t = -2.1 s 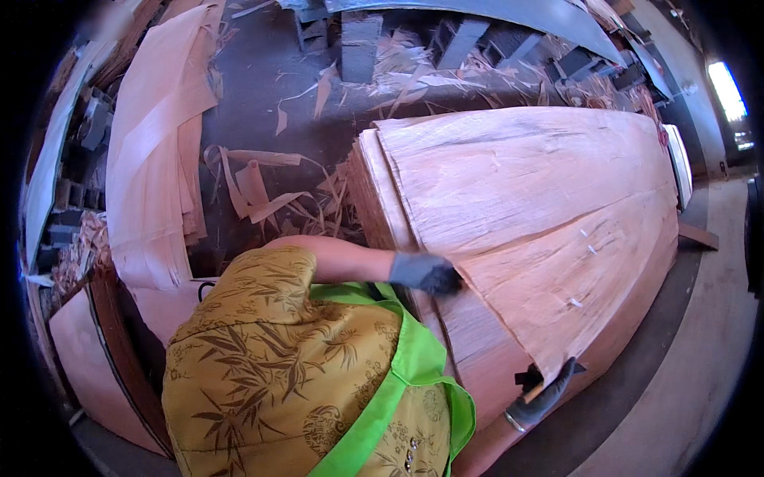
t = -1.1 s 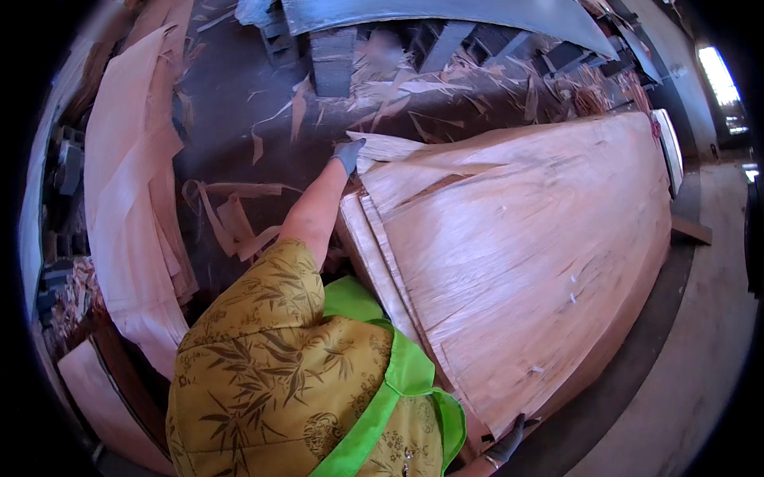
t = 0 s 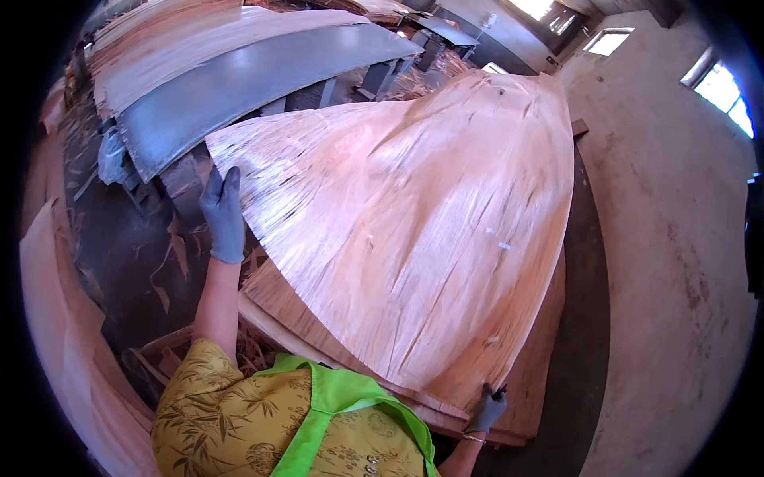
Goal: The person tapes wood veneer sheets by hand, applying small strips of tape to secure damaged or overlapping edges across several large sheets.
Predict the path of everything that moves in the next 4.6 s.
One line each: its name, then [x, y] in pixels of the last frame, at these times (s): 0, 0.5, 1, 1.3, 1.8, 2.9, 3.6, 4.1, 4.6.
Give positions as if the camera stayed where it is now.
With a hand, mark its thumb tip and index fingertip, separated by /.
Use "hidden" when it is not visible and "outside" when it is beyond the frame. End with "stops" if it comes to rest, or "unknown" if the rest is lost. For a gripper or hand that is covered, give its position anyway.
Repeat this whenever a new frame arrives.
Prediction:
large veneer sheet with tape patches: [430, 209] [442, 236] [449, 258] [436, 254] [438, 254] [460, 266] [448, 259] [446, 260] [424, 273]
small black knife: [501, 390] [523, 387] [519, 386] [509, 386] hidden [516, 392] [516, 395] [521, 390] [508, 410]
left hand: [234, 171]/[232, 156] [243, 205]/[243, 195] [254, 251]/[249, 247] [249, 269]/[243, 266] [262, 271]/[260, 274] [254, 265]/[251, 256] [245, 258]/[244, 251] [256, 269]/[251, 266] [273, 282]/[269, 284]
right hand: [488, 384]/[492, 383] [510, 383]/[514, 379] [506, 385]/[512, 380] [497, 389]/[504, 384] [514, 395]/[521, 389] [506, 392]/[515, 388] [506, 393]/[512, 391] [512, 393]/[518, 391] [501, 408]/[507, 405]

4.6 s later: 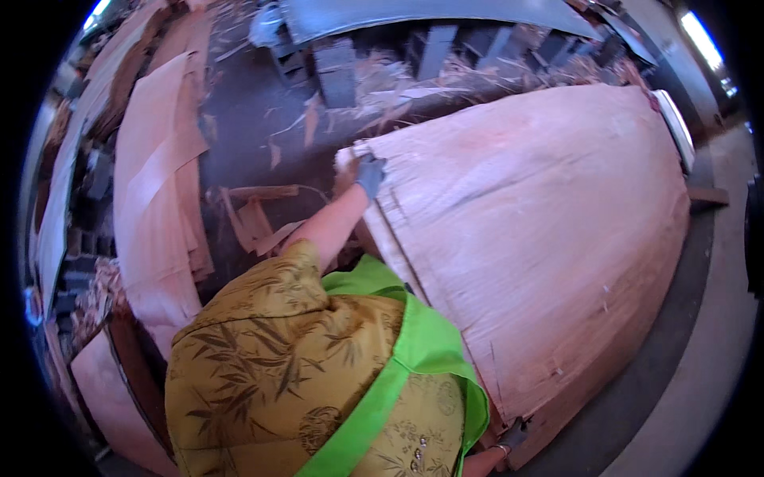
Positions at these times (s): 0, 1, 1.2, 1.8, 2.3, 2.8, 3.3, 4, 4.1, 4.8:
large veneer sheet with tape patches: [537, 221] [535, 243] [542, 248] [578, 241] [571, 231] [596, 243] [599, 259] [568, 206] stops
long thin bamboo stick: hidden hidden hidden hidden [497, 406] [600, 358] [503, 459] [634, 324] [648, 307] [631, 286]
small black knife: [523, 422] [507, 412] [503, 420] [486, 427] [471, 420] [493, 417] [478, 471] [502, 406] [513, 391] [516, 376]
left hand: [387, 158]/[383, 158] [360, 160]/[349, 151] [355, 155]/[349, 145] [398, 199]/[399, 174] [424, 266]/[435, 242] [421, 259]/[433, 235] [421, 257]/[433, 234] [425, 259]/[434, 236] [427, 259]/[434, 237] [278, 238]/[279, 226]
right hand: [520, 415]/[525, 416] [503, 412]/[504, 417] [501, 412]/[500, 417] [484, 422]/[486, 426] [468, 417]/[469, 418] [492, 413]/[489, 414] [481, 468]/[482, 467] [503, 397]/[498, 399] [515, 384]/[508, 387] [515, 367]/[504, 371]

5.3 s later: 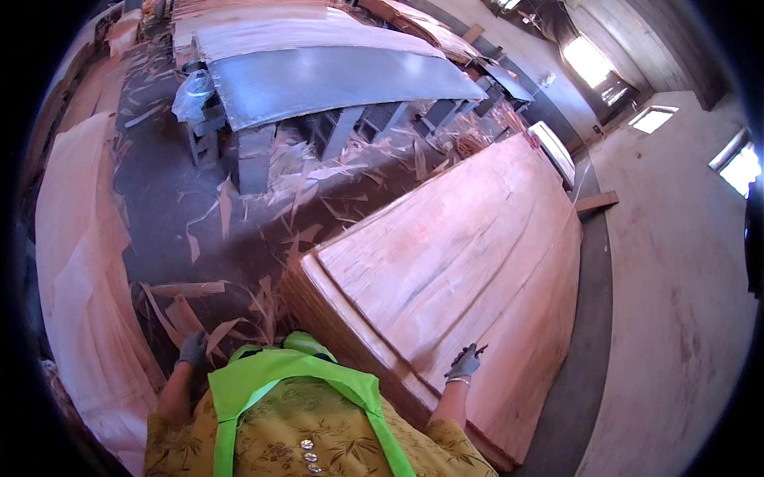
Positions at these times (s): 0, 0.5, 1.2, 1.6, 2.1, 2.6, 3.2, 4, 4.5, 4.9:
long thin bamboo stick: [547, 256] [514, 202] [420, 122] [435, 111] [492, 162] [504, 201] [507, 233] stops
small black knife: [475, 353] [440, 291] [360, 198] [353, 209] [411, 237] [394, 259] [382, 265] stops
small veneer scrap: hidden hidden hidden hidden hidden hidden hidden [427, 175] [419, 176] [415, 152]
left hand: [205, 341]/[204, 335] [171, 302]/[170, 297] [144, 232]/[145, 231] [172, 146]/[176, 144] [282, 122]/[289, 120] [393, 158]/[401, 153] [440, 181]/[438, 180] [440, 180]/[438, 182] [441, 178]/[442, 180] [424, 152]/[425, 150]
right hand: [475, 345]/[466, 351] [438, 283]/[429, 289] [361, 190]/[353, 196] [352, 202]/[344, 208] [410, 231]/[400, 236] [393, 253]/[387, 258] [380, 261]/[381, 265] stops

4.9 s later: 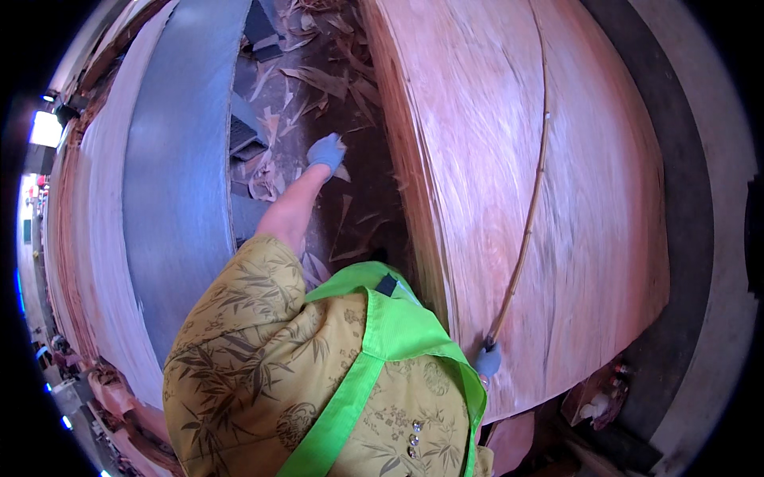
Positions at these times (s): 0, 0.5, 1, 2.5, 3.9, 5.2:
long thin bamboo stick: [546, 129] [548, 125] [541, 148] [178, 426] [132, 388] [98, 354]
small black knife: [488, 343] [490, 341] [490, 350] [229, 437] [180, 400] [148, 417]
small veneer scrap: [341, 171] [343, 214] hidden hidden hidden hidden
large veneer sheet with split edge: [110, 185] [110, 185] [110, 185] [110, 185] [129, 362] [104, 370]
left hand: [345, 151]/[340, 140] [350, 253]/[341, 230] [367, 340]/[360, 320] [265, 472]/[257, 468] [178, 446]/[180, 443] [134, 399]/[137, 402]
right hand: [484, 347]/[488, 345] [485, 344]/[487, 343] [485, 346]/[485, 350] [215, 433]/[222, 434] [178, 401]/[183, 398] [147, 416]/[148, 410]

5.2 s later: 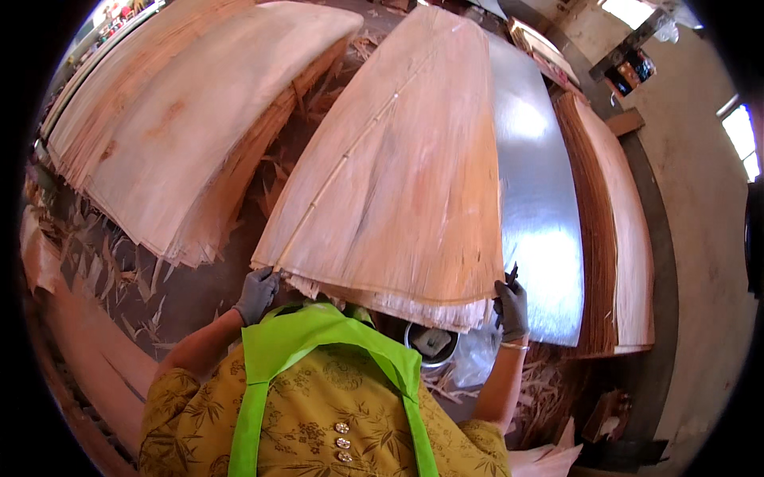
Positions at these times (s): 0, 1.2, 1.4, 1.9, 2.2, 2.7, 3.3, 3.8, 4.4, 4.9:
long thin bamboo stick: [364, 134] [360, 285] [362, 284] [368, 282] [378, 250] [464, 272] hidden hidden hidden hidden
small black knife: [511, 279] [324, 216] [402, 282] [373, 253] [376, 231] [460, 246] [429, 264] [463, 246] [510, 281] [541, 303]
large veneer sheet with split edge: [400, 161] [311, 136] [318, 170] [287, 169] [283, 156] [304, 150] [292, 134] [304, 86] [317, 81] [375, 107]
left hand: [280, 272]/[280, 282] [359, 309]/[360, 313] [364, 317]/[364, 323] [335, 284]/[347, 289] [265, 249]/[276, 244] [246, 232]/[256, 230] [209, 151]/[206, 142] [200, 102]/[200, 75] [243, 208]/[229, 125] [265, 215]/[248, 169]
right hand: [499, 281]/[497, 275] [330, 235]/[323, 217] [392, 277]/[390, 280] [357, 238]/[364, 245] [359, 203]/[367, 216] [442, 225]/[448, 235] [411, 260]/[416, 269] [444, 244]/[450, 259] [492, 273]/[496, 288] [526, 294]/[526, 308]

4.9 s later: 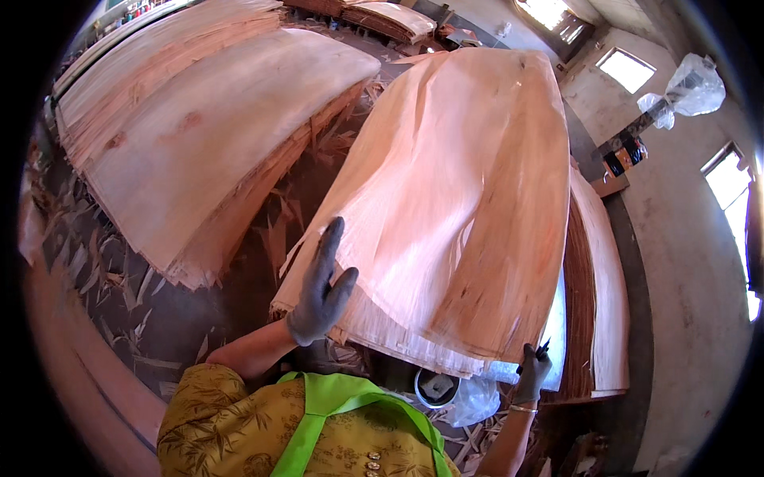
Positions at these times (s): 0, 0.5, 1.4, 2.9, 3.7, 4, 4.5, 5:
long thin bamboo stick: hidden hidden hidden hidden [518, 389] [532, 388] [540, 371] [549, 370]
small black knife: [541, 352] [558, 360] [544, 356] [522, 378] [510, 413] [524, 410] [525, 421] [524, 421]
large veneer sheet with split edge: [448, 191] [492, 244] [472, 244] [487, 269] [502, 256] [505, 264] [513, 264] [521, 280]
left hand: [348, 271]/[338, 227] [396, 323]/[389, 301] [385, 323]/[376, 312] [396, 312]/[392, 302] [407, 328]/[408, 324] [401, 325]/[401, 324] [402, 323]/[401, 319] [402, 326]/[402, 326]
right hand: [529, 345]/[529, 355] [549, 356]/[549, 364] [536, 355]/[535, 358] [519, 374]/[518, 374] [507, 410]/[508, 414] [520, 407]/[521, 411] [525, 417]/[524, 422] [524, 413]/[523, 417]

